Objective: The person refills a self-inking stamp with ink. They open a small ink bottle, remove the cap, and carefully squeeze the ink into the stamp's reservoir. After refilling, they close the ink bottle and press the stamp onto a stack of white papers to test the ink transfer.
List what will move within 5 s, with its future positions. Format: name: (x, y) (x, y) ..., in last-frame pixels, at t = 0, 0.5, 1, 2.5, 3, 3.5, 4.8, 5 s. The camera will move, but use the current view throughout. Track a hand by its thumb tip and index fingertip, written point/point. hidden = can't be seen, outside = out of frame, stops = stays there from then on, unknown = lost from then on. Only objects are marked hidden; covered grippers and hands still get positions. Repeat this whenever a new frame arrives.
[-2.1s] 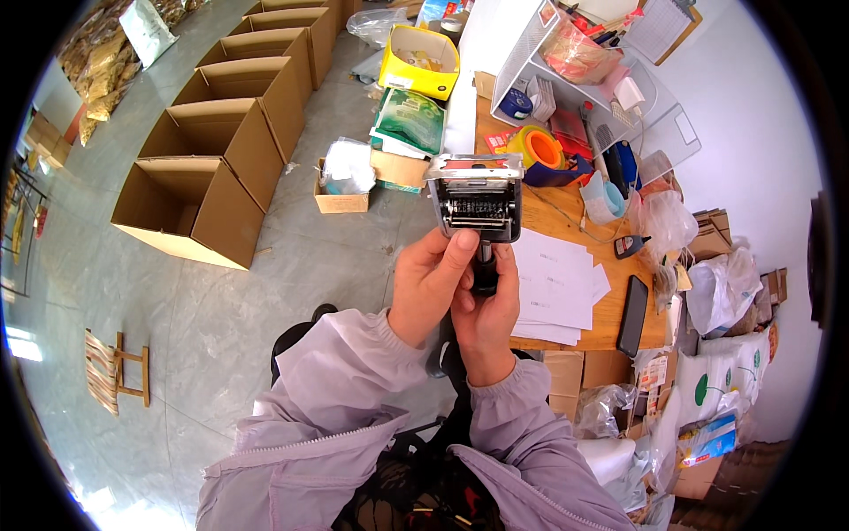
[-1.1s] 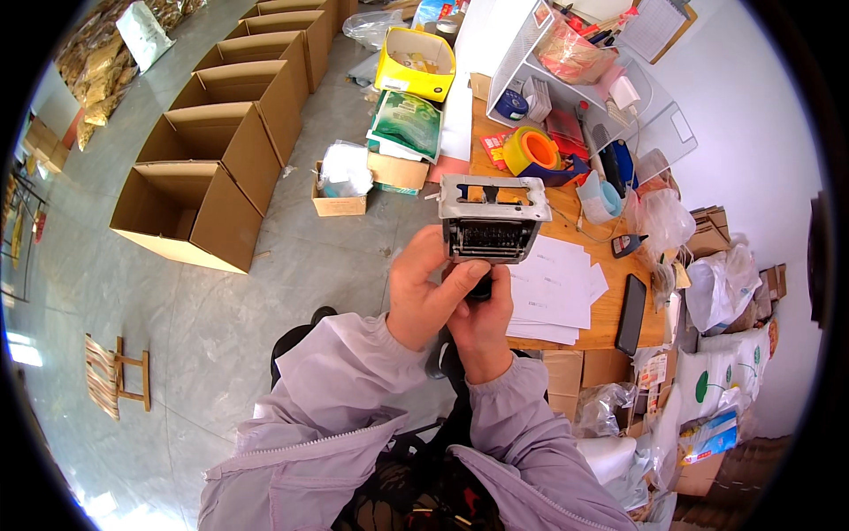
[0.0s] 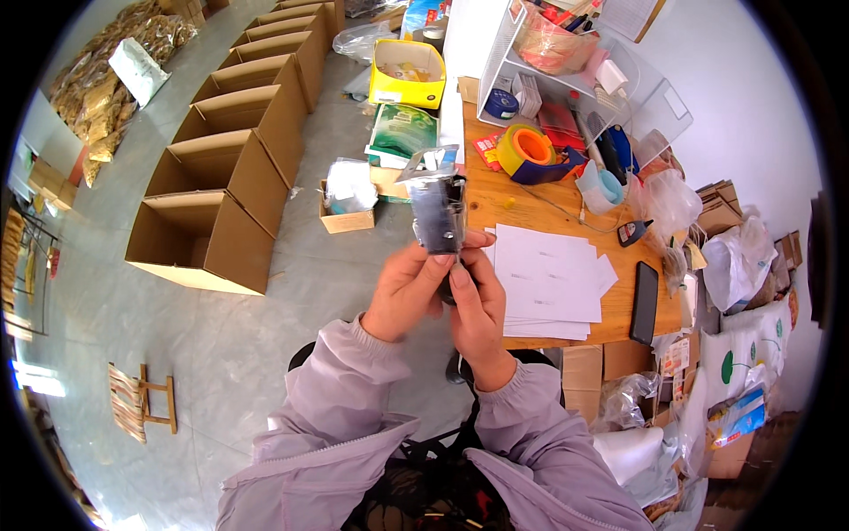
metal self-inking stamp with black handle: (438, 212) (449, 203) (433, 197) (480, 229) (475, 223) (501, 226) (492, 227) (481, 217)
left hand: (445, 250)/(472, 242) (460, 243)/(483, 232) (433, 234)/(447, 223) (466, 265)/(476, 265) (451, 258)/(452, 241) (459, 257)/(456, 233) (451, 256)/(449, 233) (460, 256)/(462, 251)
right hand: (463, 268)/(444, 258) (460, 267)/(469, 251) (464, 265)/(481, 241) (508, 228)/(522, 216) (523, 216)/(519, 215) (548, 217)/(532, 207) (539, 219)/(525, 213) (544, 213)/(537, 209)

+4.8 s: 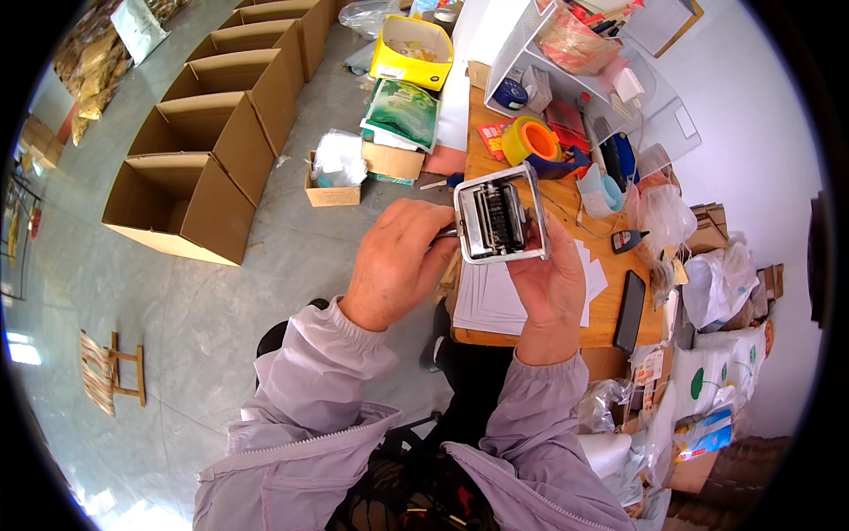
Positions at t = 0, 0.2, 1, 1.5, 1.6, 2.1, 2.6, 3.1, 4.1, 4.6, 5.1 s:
metal self-inking stamp with black handle: (496, 218) (486, 205) (493, 217) (491, 225) (491, 225) (455, 202) (451, 192) (456, 201) (531, 253) (570, 244) (531, 244)
left hand: (448, 244)/(451, 219) (459, 245)/(460, 240) (457, 241)/(473, 265) (448, 252)/(466, 269) (446, 253)/(465, 269) (435, 239)/(470, 246) (428, 228)/(458, 238) (442, 235)/(464, 244) (541, 307)/(556, 316) (487, 295)/(492, 285) (491, 326)/(502, 304)
right hand: (546, 215)/(531, 208) (554, 210)/(545, 205) (523, 224)/(538, 209) (523, 234)/(537, 223) (522, 234)/(538, 222) (552, 228)/(564, 221) (563, 226)/(566, 221) (625, 254)/(639, 252) (558, 305)/(574, 291) (605, 223)/(610, 229) (553, 211)/(568, 220)

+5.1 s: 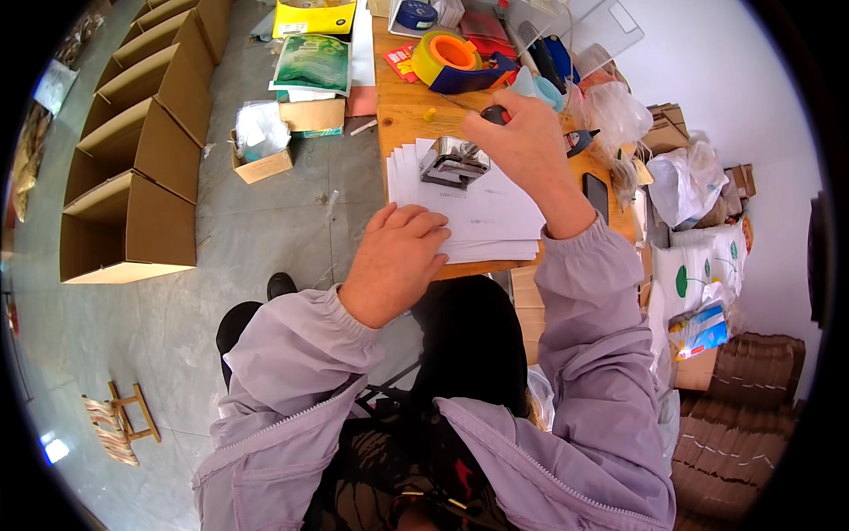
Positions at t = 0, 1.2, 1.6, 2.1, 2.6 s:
metal self-inking stamp with black handle: (458, 161) (453, 165) (478, 140) (534, 144) (534, 153)
left hand: (439, 259)/(446, 233) (439, 254)/(446, 230) (437, 256)/(446, 233) (433, 260)/(444, 234) (453, 265)/(463, 248)
right hand: (477, 121)/(499, 129) (443, 86)/(466, 82) (490, 95)/(513, 105) (558, 101)/(576, 119) (562, 120)/(578, 136)

